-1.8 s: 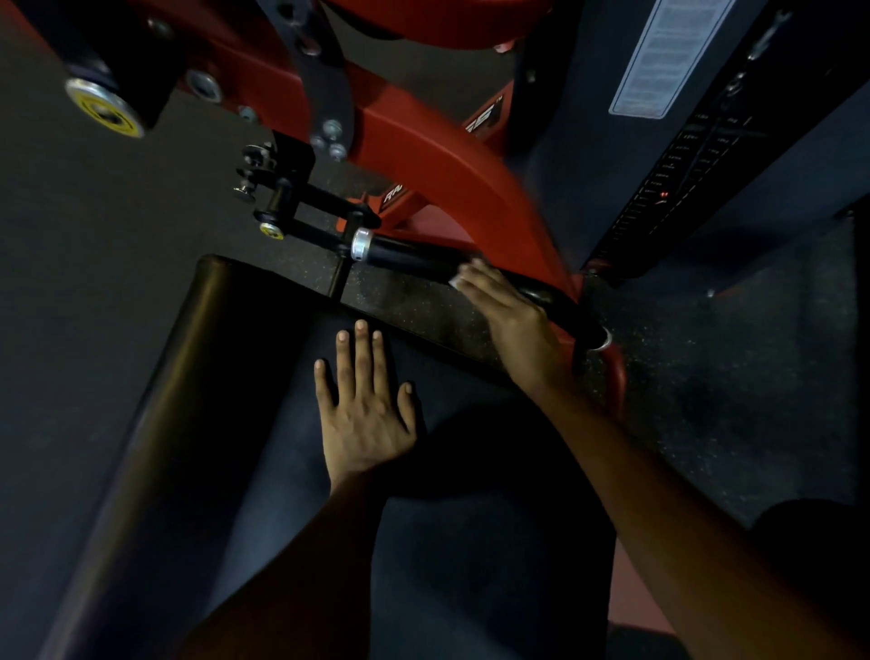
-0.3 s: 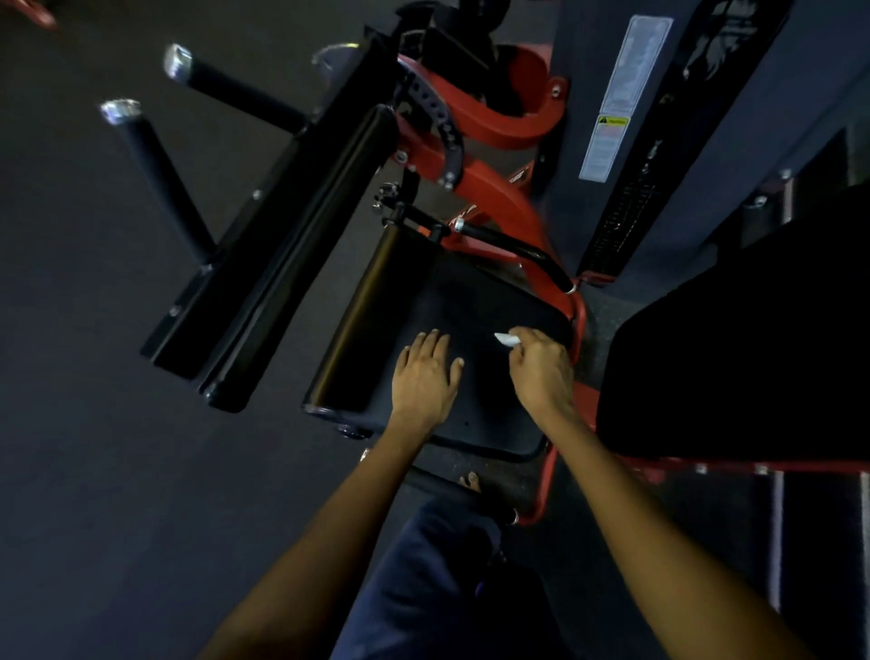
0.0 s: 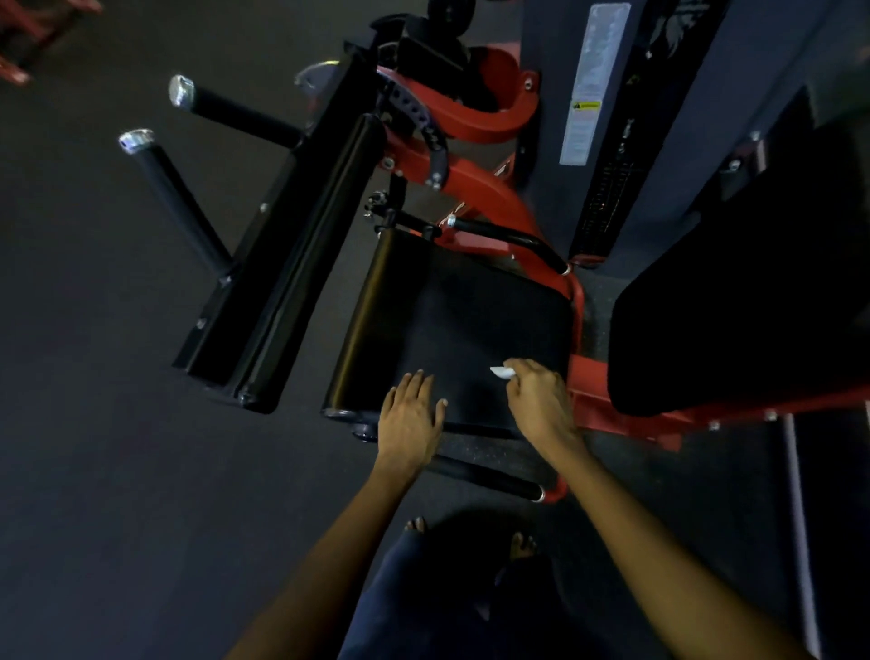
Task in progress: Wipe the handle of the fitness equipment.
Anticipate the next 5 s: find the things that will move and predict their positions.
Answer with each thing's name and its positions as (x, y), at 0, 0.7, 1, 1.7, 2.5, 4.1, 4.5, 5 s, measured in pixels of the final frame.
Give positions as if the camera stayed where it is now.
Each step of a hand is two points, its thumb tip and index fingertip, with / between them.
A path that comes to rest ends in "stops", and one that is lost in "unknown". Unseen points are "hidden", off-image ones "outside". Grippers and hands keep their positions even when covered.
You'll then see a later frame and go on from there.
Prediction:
small white wipe: (503, 372) (454, 484) (455, 466) (455, 463) (409, 450) (456, 478) (453, 458) (426, 455)
left hand: (440, 396)/(426, 370) (357, 422)/(358, 395) (379, 399)/(380, 378) (389, 391)/(388, 370) stops
right hand: (523, 380)/(504, 365) (461, 491)/(459, 477) (465, 473)/(458, 454) (461, 464)/(442, 449) (441, 464)/(420, 442) (473, 479)/(451, 459) (468, 461)/(459, 463) (437, 466)/(423, 450)

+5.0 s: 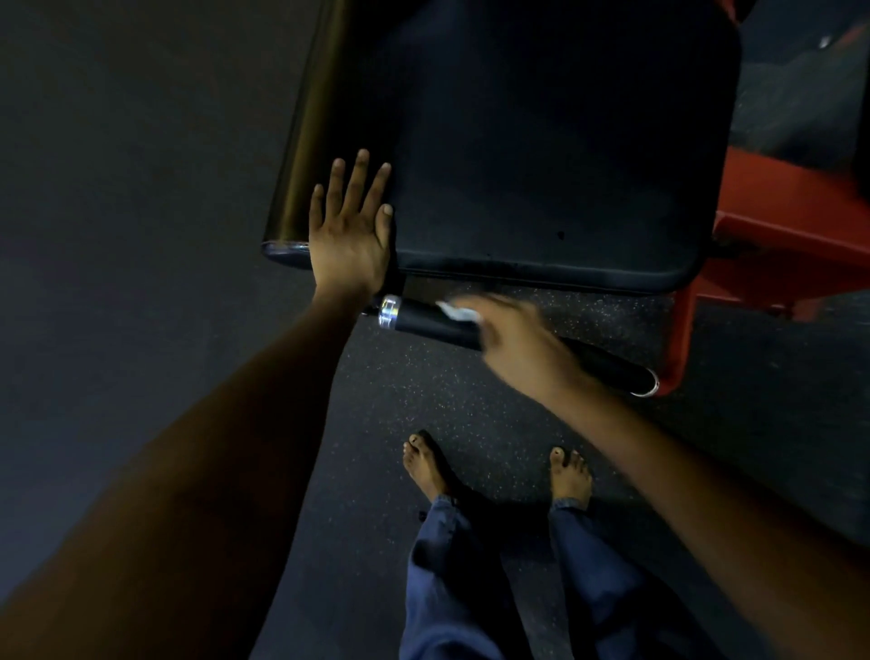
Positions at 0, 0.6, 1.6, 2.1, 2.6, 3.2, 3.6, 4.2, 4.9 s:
small white wipe: (459, 313) (511, 318) (531, 348) (549, 372) (640, 376) (577, 344) (574, 347) (649, 389) (600, 366)
left hand: (378, 204)/(375, 165) (378, 201)/(372, 160) (435, 175)/(431, 143) (494, 202)/(486, 158) stops
right hand: (483, 332)/(453, 305) (525, 327)/(505, 311) (557, 363)/(529, 328) (585, 395)/(557, 356) (632, 384)/(623, 366) (613, 359)/(592, 331) (595, 371)/(596, 344) (647, 384)/(643, 385) (618, 376)/(615, 358)

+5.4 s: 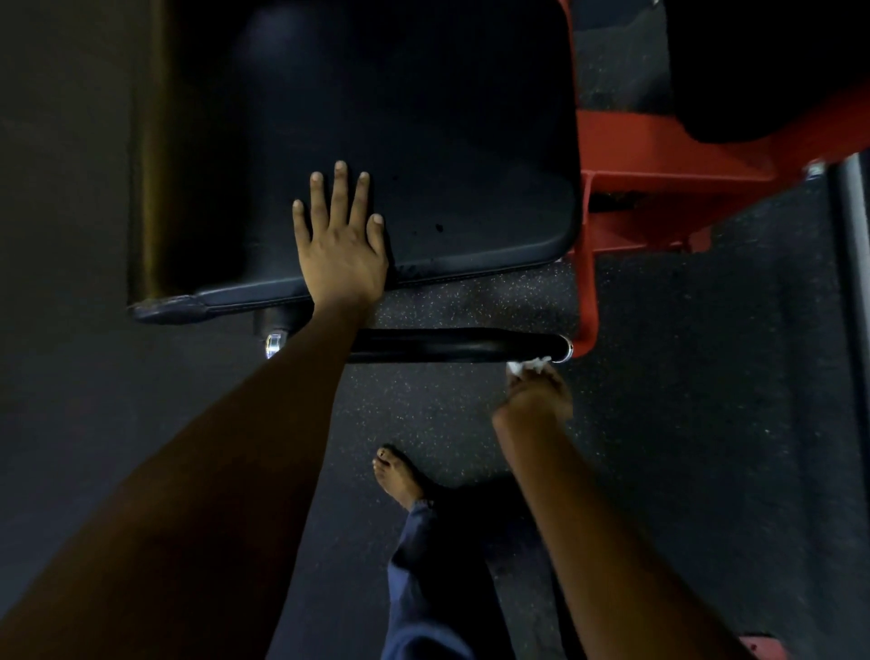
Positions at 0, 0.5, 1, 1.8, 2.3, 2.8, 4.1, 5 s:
small white wipe: (524, 353) (538, 356) (554, 359) (513, 331) (488, 328) (458, 325) (326, 331) hidden
left hand: (368, 213)/(350, 171) (367, 212)/(349, 170) (368, 211)/(350, 170) (370, 217)/(353, 176) (350, 227)/(347, 185) (321, 233)/(320, 187) (308, 232)/(313, 190) (305, 231)/(314, 187)

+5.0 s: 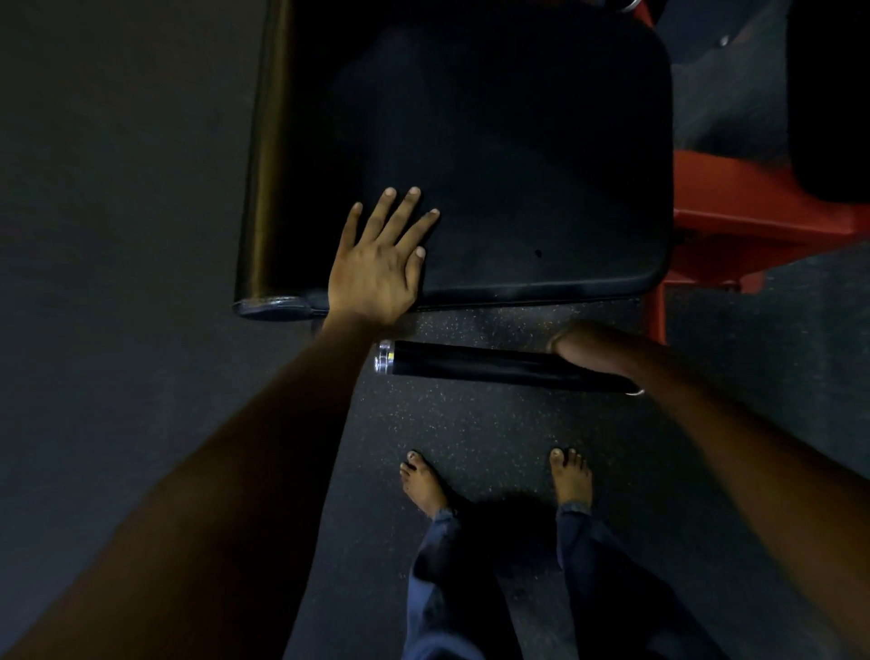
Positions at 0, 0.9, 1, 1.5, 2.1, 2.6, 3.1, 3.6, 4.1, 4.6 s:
small white wipe: hidden hidden hidden hidden (577, 348) (470, 337) (470, 346) (566, 301) (713, 132) hidden
left hand: (416, 243)/(425, 201) (418, 244)/(424, 202) (421, 246)/(426, 203) (475, 236)/(459, 187) (476, 235)/(461, 185) (476, 235)/(461, 188) (474, 234)/(462, 186) (475, 244)/(461, 199) (612, 133)/(545, 96) unknown

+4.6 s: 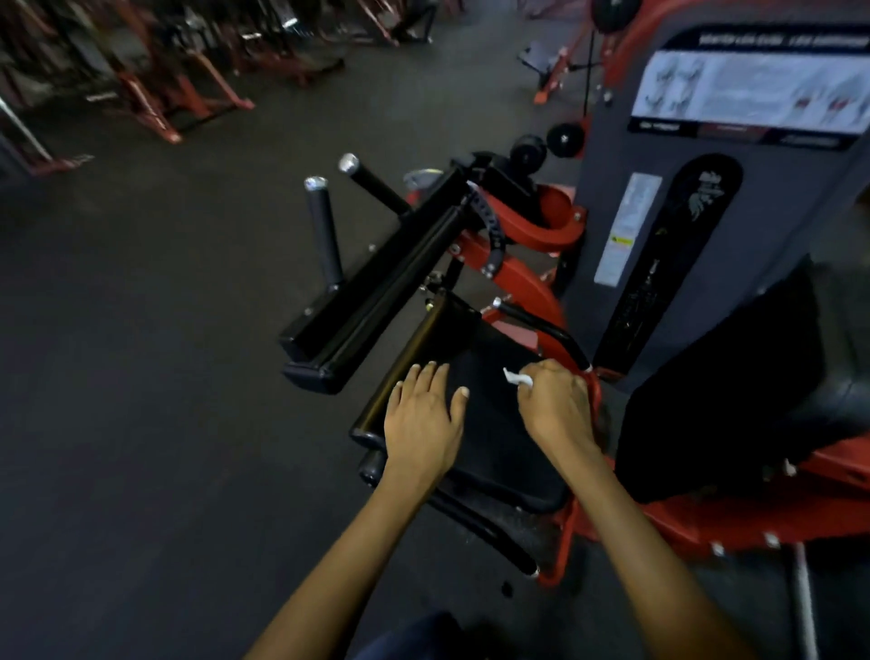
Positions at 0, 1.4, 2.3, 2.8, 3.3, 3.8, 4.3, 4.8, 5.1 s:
small white wipe: (517, 377) outside outside outside hidden hidden outside hidden hidden
left hand: (460, 385)/(440, 359) outside outside outside unknown
right hand: (533, 380)/(528, 384) outside outside outside unknown

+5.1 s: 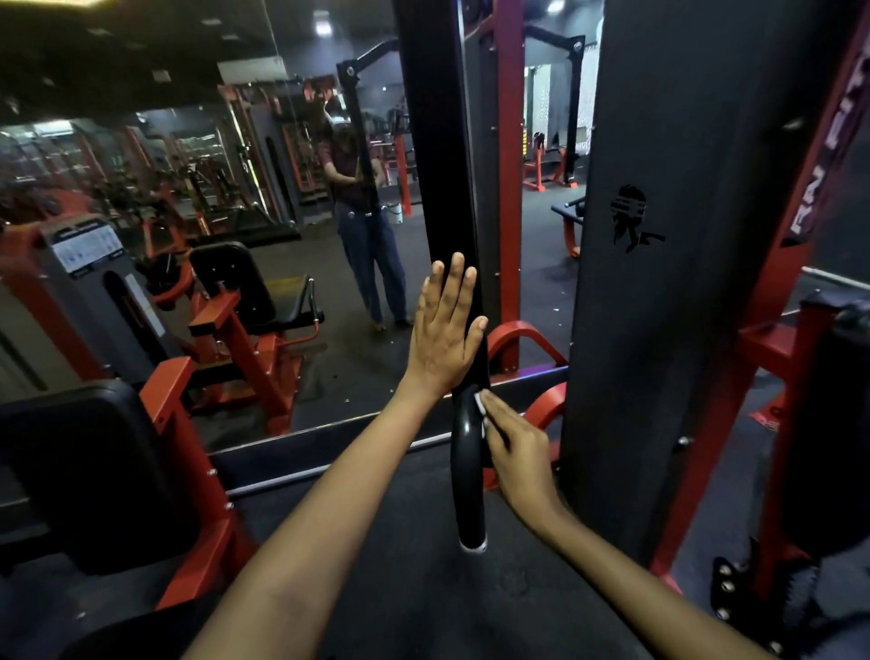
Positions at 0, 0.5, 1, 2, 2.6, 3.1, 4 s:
small white wipe: (480, 404) (476, 419) (475, 398) (464, 432) (475, 396) (454, 383) hidden
left hand: (479, 308)/(463, 257) (479, 308)/(466, 257) (475, 308)/(493, 273) (474, 302)/(499, 284) (476, 297)/(502, 275) (473, 296)/(497, 269) (481, 312)/(490, 276)
right hand: (488, 425)/(479, 394) (488, 434)/(478, 406) (486, 412)/(474, 392) (465, 463)/(464, 430) (483, 421)/(473, 396) (434, 404)/(450, 405) (447, 491)/(459, 498)

